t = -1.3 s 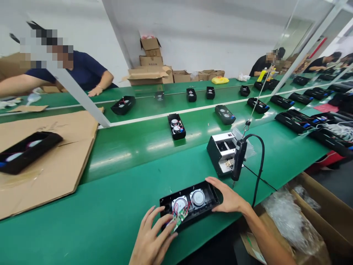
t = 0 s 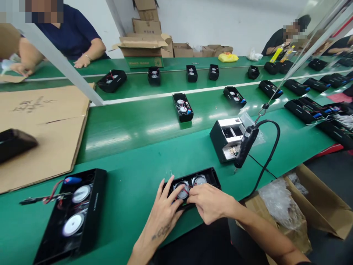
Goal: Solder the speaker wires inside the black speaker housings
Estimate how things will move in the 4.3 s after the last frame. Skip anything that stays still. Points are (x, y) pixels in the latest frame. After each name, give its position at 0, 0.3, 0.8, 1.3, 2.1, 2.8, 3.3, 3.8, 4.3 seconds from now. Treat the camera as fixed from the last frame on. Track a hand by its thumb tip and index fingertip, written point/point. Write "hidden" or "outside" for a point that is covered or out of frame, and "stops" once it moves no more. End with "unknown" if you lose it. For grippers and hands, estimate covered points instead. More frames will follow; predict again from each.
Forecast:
black speaker housing: (192, 188) (191, 189) (190, 178) (189, 178) (189, 177) (191, 188) (191, 187) (192, 182) (193, 182)
black corded electric screwdriver: (245, 147) (245, 147) (245, 147) (245, 147) (245, 147) (245, 147) (250, 151) (259, 138) (261, 172)
left hand: (184, 206)/(184, 201) (184, 208)/(184, 198) (184, 198)/(180, 195) (183, 191)/(175, 190) (183, 192)/(176, 189) (185, 205)/(181, 202) (186, 201)/(181, 201) (187, 193)/(185, 196) (189, 194)/(187, 196)
right hand: (197, 207)/(191, 207) (196, 204)/(191, 203) (189, 193)/(181, 188) (186, 189)/(180, 181) (185, 189)/(178, 183) (246, 151)/(256, 142) (240, 152)/(242, 150) (241, 140)/(246, 141) (236, 172)/(242, 161)

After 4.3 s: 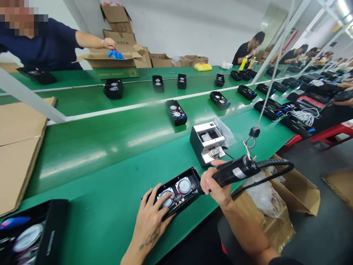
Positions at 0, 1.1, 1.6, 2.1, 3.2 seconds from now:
black corded electric screwdriver: (229, 173) (222, 179) (220, 183) (219, 187) (196, 190)
left hand: (171, 209)/(169, 210) (171, 208)/(170, 210) (171, 210)/(170, 210) (171, 208)/(170, 210) (176, 206)/(176, 202)
right hand: (207, 178)/(212, 165) (198, 183)/(203, 173) unknown

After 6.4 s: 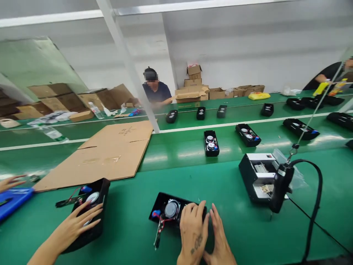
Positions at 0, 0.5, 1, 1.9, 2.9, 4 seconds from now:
black speaker housing: (178, 212) (222, 212) (221, 209) (220, 211) (220, 202) (221, 206)
left hand: (206, 213)/(205, 200) (195, 228)/(194, 224) (195, 227)/(196, 226) (208, 229)/(209, 230) (214, 218)/(208, 215) (213, 225)/(210, 224)
right hand: (201, 244)/(210, 212) (250, 227)/(237, 195) (219, 234)/(215, 233) (224, 229)/(218, 233) (222, 215)/(211, 211) (269, 190)/(274, 180)

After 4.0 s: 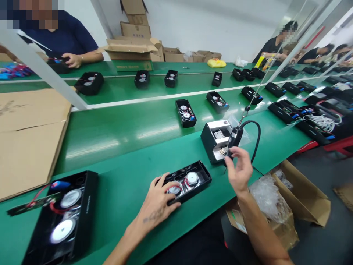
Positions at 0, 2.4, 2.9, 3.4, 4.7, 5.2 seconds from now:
black corded electric screwdriver: (233, 145) (209, 184) hidden hidden (225, 182) hidden
left hand: (177, 201)/(175, 201) (186, 193)/(191, 186) (185, 192)/(189, 189) (175, 204)/(175, 200) (188, 197)/(188, 195) (187, 197)/(188, 196)
right hand: (225, 155)/(229, 146) (181, 195)/(184, 185) unknown

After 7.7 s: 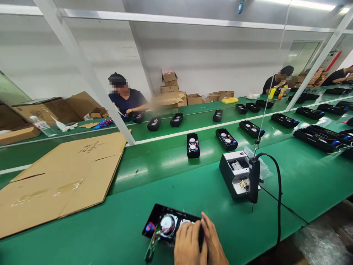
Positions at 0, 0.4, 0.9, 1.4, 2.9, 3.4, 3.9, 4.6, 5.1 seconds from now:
black speaker housing: (174, 230) (206, 220) (206, 218) (204, 221) (208, 214) (206, 213) (208, 215) (210, 217) (209, 209)
black corded electric screwdriver: (254, 180) (254, 180) (254, 180) (254, 180) (254, 180) (254, 180) (254, 180) (266, 185) (257, 167)
left hand: (198, 232)/(200, 224) (187, 253)/(191, 248) (194, 233)/(197, 234) (195, 245)/(194, 237) (200, 234)/(200, 230) (200, 228)/(191, 224) (201, 237)/(200, 232) (202, 238)/(200, 238) (205, 224)/(202, 228)

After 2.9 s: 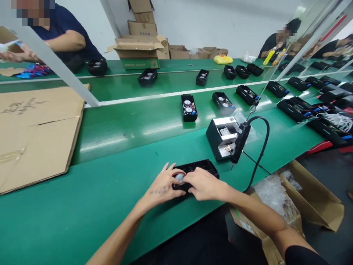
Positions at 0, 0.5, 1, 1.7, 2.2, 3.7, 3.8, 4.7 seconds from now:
black corded electric screwdriver: (240, 143) (240, 143) (240, 143) (249, 150) (246, 133) hidden (209, 179) (234, 172)
left hand: (182, 193)/(183, 190) (183, 189)/(174, 187) (184, 195)/(183, 192) (185, 195)/(183, 196) (188, 185)/(185, 188) (186, 186)/(191, 180) (185, 186)/(192, 179) (185, 189)/(187, 186)
right hand: (190, 192)/(182, 186) (185, 189)/(182, 182) (189, 188)/(184, 181) (236, 150)/(241, 147) (231, 138)/(238, 142) unknown

